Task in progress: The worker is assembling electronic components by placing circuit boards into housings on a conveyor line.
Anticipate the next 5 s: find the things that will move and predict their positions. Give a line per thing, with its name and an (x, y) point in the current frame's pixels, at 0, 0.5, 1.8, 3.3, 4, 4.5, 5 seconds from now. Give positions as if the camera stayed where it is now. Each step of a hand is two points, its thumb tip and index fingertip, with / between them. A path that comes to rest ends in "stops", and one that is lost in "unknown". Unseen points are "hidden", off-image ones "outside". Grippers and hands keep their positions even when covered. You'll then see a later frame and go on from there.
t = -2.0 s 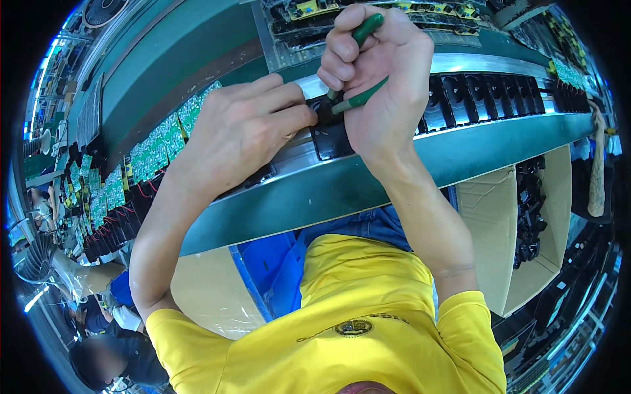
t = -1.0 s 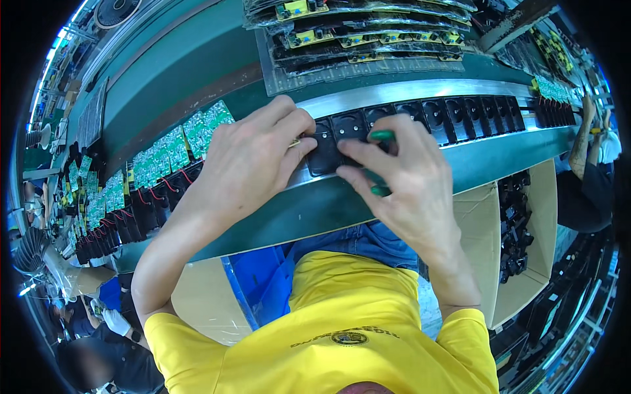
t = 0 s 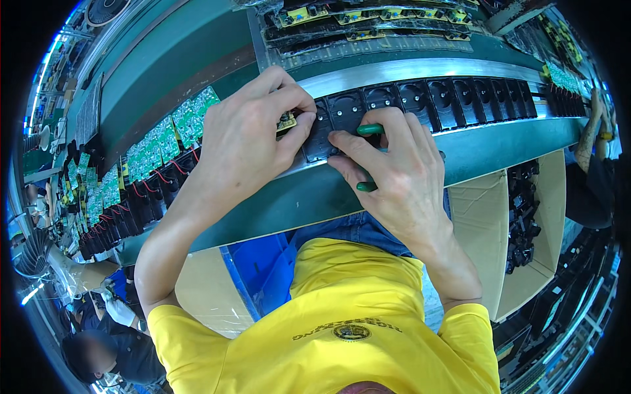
green-handled cutting pliers: (373, 156) (378, 149) (331, 96) (481, 150) (533, 98) (470, 104) (499, 122)
black plastic housing: (317, 136) (317, 136) (332, 133) hidden hidden hidden hidden
green and yellow circuit board with wires: hidden hidden hidden hidden (463, 33) (378, 108) (401, 151)
left hand: (299, 115)/(298, 117) (309, 113)/(309, 110) (309, 118)/(306, 115) outside (470, 60)/outside (388, 146)/(421, 32) (415, 160)/(436, 107)
right hand: (344, 154)/(339, 137) (347, 155)/(341, 134) (340, 22)/(316, 51) (444, 140)/(453, 118) (491, 68)/(503, 45) (412, 113)/(422, 81) (452, 108)/(441, 103)

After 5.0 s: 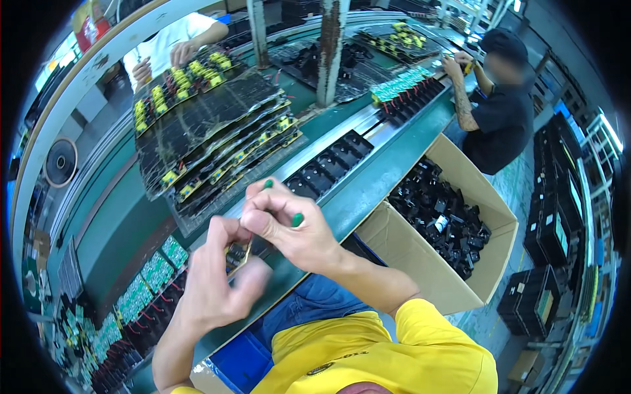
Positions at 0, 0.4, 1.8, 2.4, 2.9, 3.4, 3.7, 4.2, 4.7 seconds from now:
green-handled cutting pliers: (286, 205) (305, 228) (276, 248) hidden hidden (265, 233) (239, 214) (240, 217) (274, 240)
green and yellow circuit board with wires: (237, 256) (211, 253) (207, 241) (209, 240) (211, 240) (209, 250) (213, 255) hidden hidden
left hand: (250, 256)/(247, 224) (238, 240)/(241, 240) (216, 244)/(213, 246) (216, 243)/(213, 243) (216, 241)/(213, 240) (217, 247)/(217, 245) (214, 250)/(220, 246) (226, 244)/(229, 240) (223, 245)/(222, 239)
right hand: (247, 222)/(245, 222) (260, 230)/(255, 222) (260, 256)/(252, 246) unknown

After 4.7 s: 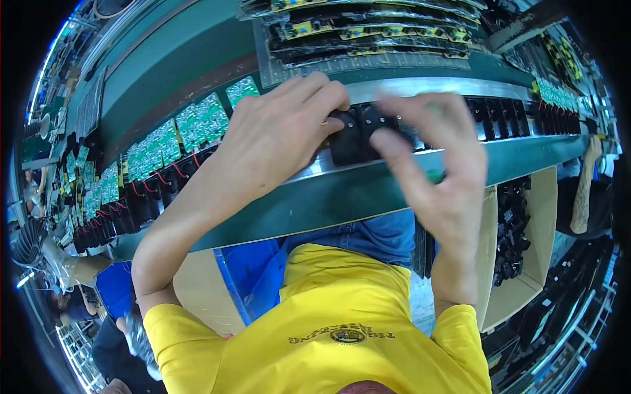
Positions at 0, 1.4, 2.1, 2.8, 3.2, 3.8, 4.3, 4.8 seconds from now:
green-handled cutting pliers: (430, 169) (392, 167) (393, 167) (392, 167) (392, 167) (402, 167) (398, 163) (389, 166)
green and yellow circuit board with wires: hidden (313, 118) (319, 121) (326, 125) (328, 126) hidden hidden (328, 129)
left hand: (326, 123)/(331, 114) (333, 117)/(332, 119) (334, 119)/(333, 120) (339, 119)/(336, 121) (340, 123)/(337, 122) (345, 121)/(343, 119) (347, 123)/(347, 122) (339, 128)/(337, 126)
right hand: (384, 139)/(381, 103) (367, 163)/(367, 148) (368, 163)/(368, 148) (367, 164)/(367, 147) (368, 164)/(368, 148) (375, 165)/(373, 149) (375, 165)/(374, 148) (368, 164)/(369, 151)

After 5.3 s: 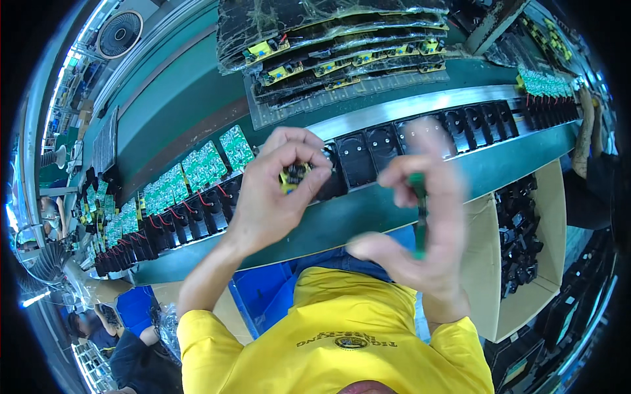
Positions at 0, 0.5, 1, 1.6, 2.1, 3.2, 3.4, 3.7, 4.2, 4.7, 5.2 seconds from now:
green-handled cutting pliers: (419, 212) (438, 225) (442, 229) (442, 232) (456, 231) (408, 307) (394, 328) (428, 323) (457, 241) (459, 254) (431, 321)
green and yellow circuit board with wires: (293, 177) (329, 233) (338, 246) (346, 253) (343, 256) (349, 281) (353, 288) (353, 279) (353, 264) (369, 266) (351, 295)
black plastic housing: (330, 175) (359, 210) (362, 212) (361, 211) (359, 213) (377, 305) (374, 324) (385, 318) (377, 226) (392, 231) (379, 327)
left hand: (322, 177)/(322, 174) (365, 226)/(360, 217) (375, 234)/(370, 228) (381, 238)/(376, 236) (381, 243)/(373, 238) (388, 269)/(392, 269) (399, 284)/(404, 284) (405, 290)/(409, 286) (389, 249)/(388, 248) (398, 255)/(401, 255) (395, 299)/(399, 296)
right hand: (370, 218)/(381, 152) (553, 184)/(525, 187) (551, 195)/(524, 207) (549, 191)/(522, 224) (563, 191)/(542, 194) (565, 358)/(505, 373) outside outside/(495, 388) (544, 220)/(535, 209) (556, 223)/(536, 243) (553, 382)/(505, 391)

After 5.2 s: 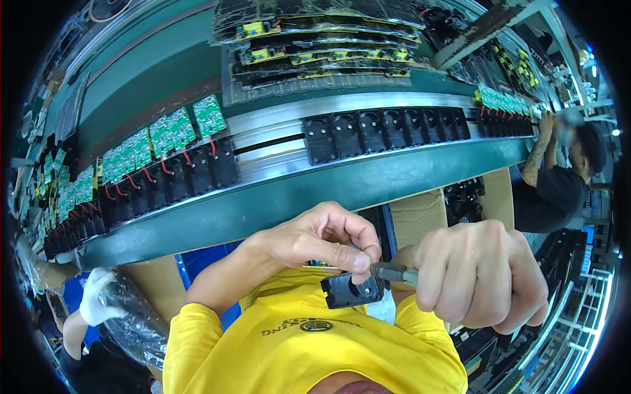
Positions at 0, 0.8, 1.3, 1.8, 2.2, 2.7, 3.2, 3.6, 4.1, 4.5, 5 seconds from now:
green-handled cutting pliers: (406, 276) (315, 177) (316, 173) (315, 175) (314, 176) (298, 169) (345, 130) (301, 110) (299, 125) (327, 179) (307, 170)
green and yellow circuit board with wires: (317, 264) (242, 136) (253, 142) (257, 140) (258, 140) (258, 138) (264, 148) hidden hidden hidden (281, 99)
black plastic housing: (351, 290) (285, 148) (277, 150) (278, 151) (280, 152) (271, 152) (284, 155) (284, 154) (303, 154) (284, 150) (277, 146)
left hand: (362, 266)/(365, 264) (269, 136)/(270, 137) (262, 142)/(265, 139) (269, 135)/(267, 134) (266, 138)/(268, 136) (268, 139)/(269, 135) (268, 150)/(268, 144) (269, 146)/(268, 139) (283, 147)/(286, 134) (271, 151)/(271, 143) (256, 104)/(275, 81)
right hand: (541, 317)/(495, 333) (298, 176)/(299, 167) (289, 170)/(301, 161) (287, 172)/(299, 163) (287, 173)/(297, 163) (286, 170)/(297, 165) (320, 94)/(302, 69) (330, 66)/(291, 69) (327, 70)/(304, 89) (282, 147)/(274, 133) (296, 175)/(288, 166)

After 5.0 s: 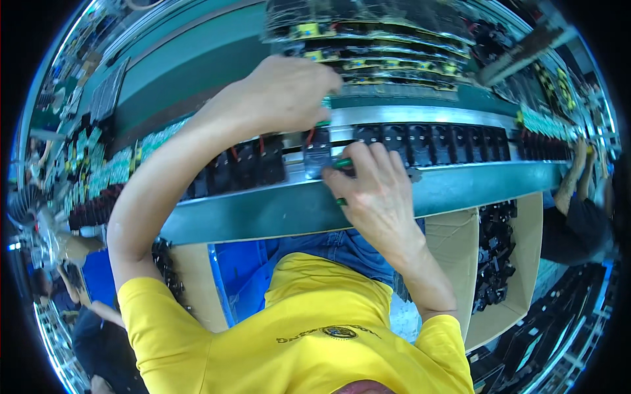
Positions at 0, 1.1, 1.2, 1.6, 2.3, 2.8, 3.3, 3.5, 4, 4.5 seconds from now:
green-handled cutting pliers: (345, 179) (428, 239) (424, 243) (420, 237) (438, 246) (436, 272) (420, 245) (419, 246) (406, 248) (389, 252)
green and yellow circuit board with wires: (323, 106) (287, 113) stops
black plastic housing: (317, 153) (297, 161) stops
bunch of green boards wired to black housings: (530, 133) (529, 133) (527, 134) (523, 128) (515, 135) (384, 109) (155, 173) (159, 168) (154, 169) (136, 182)
left hand: (298, 110)/(317, 88) (419, 242)/(446, 221) (421, 241)/(444, 222) (424, 239)/(441, 224) (433, 247)/(458, 223) (422, 274)/(434, 264) (408, 254)/(417, 246) (407, 253)/(417, 240) (404, 262)/(406, 254) (384, 260)/(398, 227)
right hand: (334, 183)/(327, 173) (516, 136)/(519, 99) (515, 135)/(516, 100) (512, 138)/(512, 95) (504, 140)/(505, 107) (383, 95)/(385, 40) (149, 163)/(151, 126) (153, 161)/(158, 124) (148, 162)/(155, 123) (306, 243)/(369, 87)

